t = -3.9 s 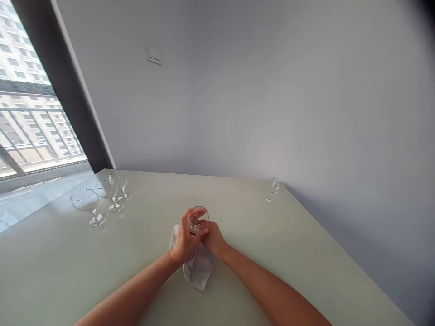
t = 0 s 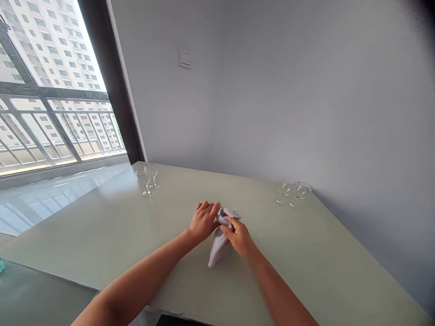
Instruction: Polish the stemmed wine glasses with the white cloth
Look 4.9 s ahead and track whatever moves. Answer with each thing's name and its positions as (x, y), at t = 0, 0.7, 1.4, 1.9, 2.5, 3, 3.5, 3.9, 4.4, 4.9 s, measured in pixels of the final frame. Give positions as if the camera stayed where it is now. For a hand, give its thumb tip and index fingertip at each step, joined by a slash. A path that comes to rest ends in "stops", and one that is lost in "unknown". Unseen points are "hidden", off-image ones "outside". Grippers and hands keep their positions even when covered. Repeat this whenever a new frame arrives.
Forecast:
white cloth: (222, 237) (225, 234) (229, 240) (226, 238) (224, 213) (238, 227) (232, 217) (230, 234) (232, 247) (234, 247)
clear stemmed wine glass: (222, 216) (226, 217) (226, 221) (226, 220) (219, 217) (234, 222) (232, 210) (234, 210) (219, 213) (214, 210)
left hand: (220, 220)/(222, 207) (223, 223)/(223, 208) (220, 223)/(220, 225) (218, 223)/(213, 225) (210, 218)/(205, 223) (224, 228)/(228, 216) (223, 218)/(225, 204) (229, 232)/(231, 207) (226, 213)/(221, 206) (222, 209)/(215, 200)
right hand: (222, 227)/(219, 217) (226, 228)/(222, 219) (230, 225)/(226, 221) (227, 232)/(220, 223) (220, 230)/(215, 216) (242, 210)/(237, 214) (242, 212)/(231, 209) (227, 220)/(226, 217) (221, 229)/(221, 230) (227, 224)/(221, 223)

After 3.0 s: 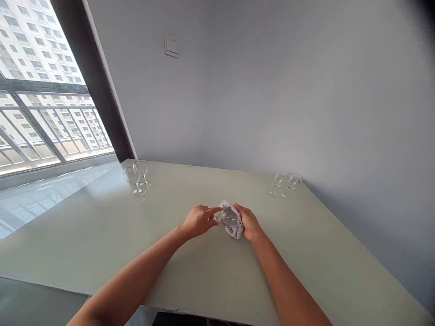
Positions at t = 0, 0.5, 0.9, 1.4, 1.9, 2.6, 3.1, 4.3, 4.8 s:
white cloth: (232, 221) (225, 211) (223, 228) (226, 240) (228, 241) (211, 241) (221, 249) stops
clear stemmed wine glass: (226, 216) (225, 204) (226, 204) (211, 208) (205, 206) (188, 197) (187, 197) (263, 182) (262, 184)
left hand: (217, 222)/(222, 210) (217, 213)/(218, 199) (223, 226)/(224, 201) (219, 208)/(214, 201) (214, 204)/(207, 195) (203, 200)/(186, 188) (201, 200)/(186, 188) (203, 205)/(203, 196) (180, 194)/(174, 187)
right hand: (235, 204)/(230, 208) (235, 206)/(224, 203) (221, 214)/(219, 212) (215, 223)/(215, 225) (220, 218)/(214, 217) (209, 226)/(213, 240) (206, 213)/(208, 209) (260, 190)/(260, 191) (237, 211)/(239, 218)

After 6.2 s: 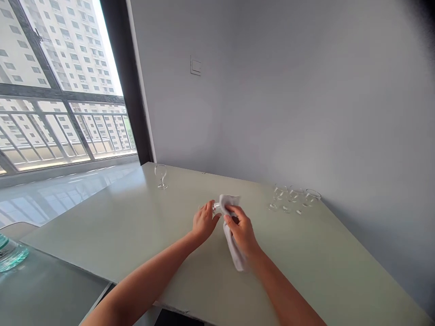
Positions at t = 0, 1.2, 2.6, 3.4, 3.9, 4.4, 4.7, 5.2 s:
white cloth: (232, 231) (227, 244) hidden (238, 232) (236, 236) (223, 222) (227, 226) (225, 233)
clear stemmed wine glass: (220, 208) (228, 223) (232, 225) (248, 208) (227, 211) (213, 206) (215, 205) (209, 200)
left hand: (217, 214)/(214, 203) (222, 226)/(214, 230) (224, 231)/(220, 230) (236, 218)/(240, 210) (231, 213)/(226, 205) (220, 206)/(215, 206) (218, 202)/(219, 209) (213, 200)/(209, 198)
right hand: (230, 216)/(229, 206) (232, 236)/(226, 227) unknown

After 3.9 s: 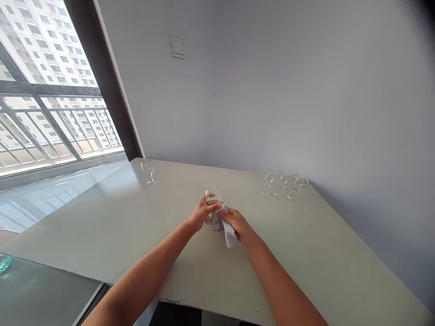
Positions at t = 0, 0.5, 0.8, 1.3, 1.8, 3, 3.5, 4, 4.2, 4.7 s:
white cloth: (226, 226) (214, 213) (217, 217) (216, 224) (217, 244) (217, 244) (205, 231) (205, 230) (208, 232) (235, 222)
clear stemmed wine glass: (214, 203) (201, 199) (202, 197) (196, 193) (208, 201) (256, 183) stops
clear stemmed wine glass: (150, 172) (150, 172) (150, 172) (150, 172) (150, 172) (150, 172) (150, 172) (148, 170) (166, 176) (219, 203)
left hand: (220, 204)/(216, 197) (209, 198)/(205, 198) (207, 195)/(209, 201) (202, 193)/(198, 191) (218, 207)/(207, 194) (218, 214)/(220, 211) (174, 185)/(167, 180) (160, 176)/(154, 174) (174, 176)/(169, 177) (218, 207)/(213, 196)
right hand: (221, 210)/(217, 213) (212, 225)/(202, 223) (217, 214)/(216, 210) (215, 214)/(213, 216) (216, 213)/(216, 213) (253, 192)/(254, 192) (206, 247)/(202, 239) (211, 241)/(202, 237) (211, 232)/(207, 235) (238, 213)/(235, 205)

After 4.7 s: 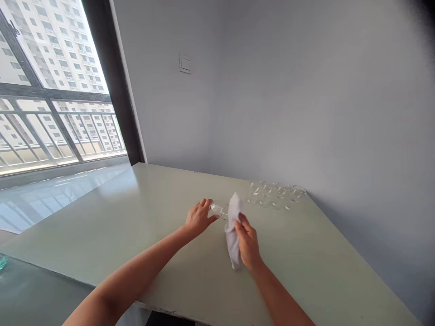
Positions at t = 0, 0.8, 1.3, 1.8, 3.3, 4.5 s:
white cloth: (234, 231) (218, 252) (220, 254) (233, 221) (234, 244) (228, 240)
clear stemmed wine glass: (219, 211) (221, 229) (224, 230) (215, 222) (237, 210) (209, 212)
left hand: (217, 215)/(212, 204) (213, 235)/(211, 228) (214, 234)/(213, 224) (206, 223)/(203, 224) (231, 223)/(230, 208) (219, 216)/(216, 213)
right hand: (237, 222)/(234, 214) (222, 243)/(218, 237) (224, 240)/(219, 235) (239, 228)/(228, 217) (236, 223)/(233, 225) (235, 224)/(227, 224)

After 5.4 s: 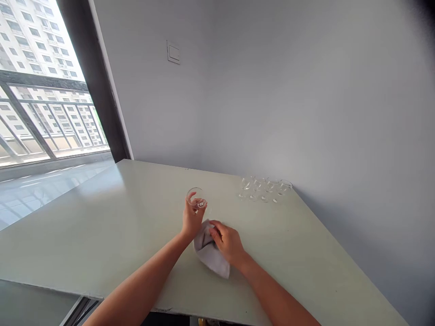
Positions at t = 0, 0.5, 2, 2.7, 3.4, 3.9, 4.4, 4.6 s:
white cloth: (210, 250) (212, 266) (211, 261) (208, 224) (206, 204) (212, 203) (211, 202) (212, 208)
clear stemmed wine glass: (197, 200) (203, 201) (232, 186) stops
left hand: (206, 205)/(197, 195) (211, 210)/(204, 199) (207, 231)/(201, 223) (188, 207)/(187, 207) (180, 192)/(181, 197) (186, 193)/(187, 190) (184, 193)/(189, 193) (182, 190)/(186, 194)
right hand: (211, 233)/(206, 230) (207, 217)/(206, 218) (227, 218)/(229, 224) (238, 235)/(232, 233) (234, 204)/(238, 210) (242, 199)/(241, 190) (242, 201)/(241, 197) (243, 206)/(241, 207)

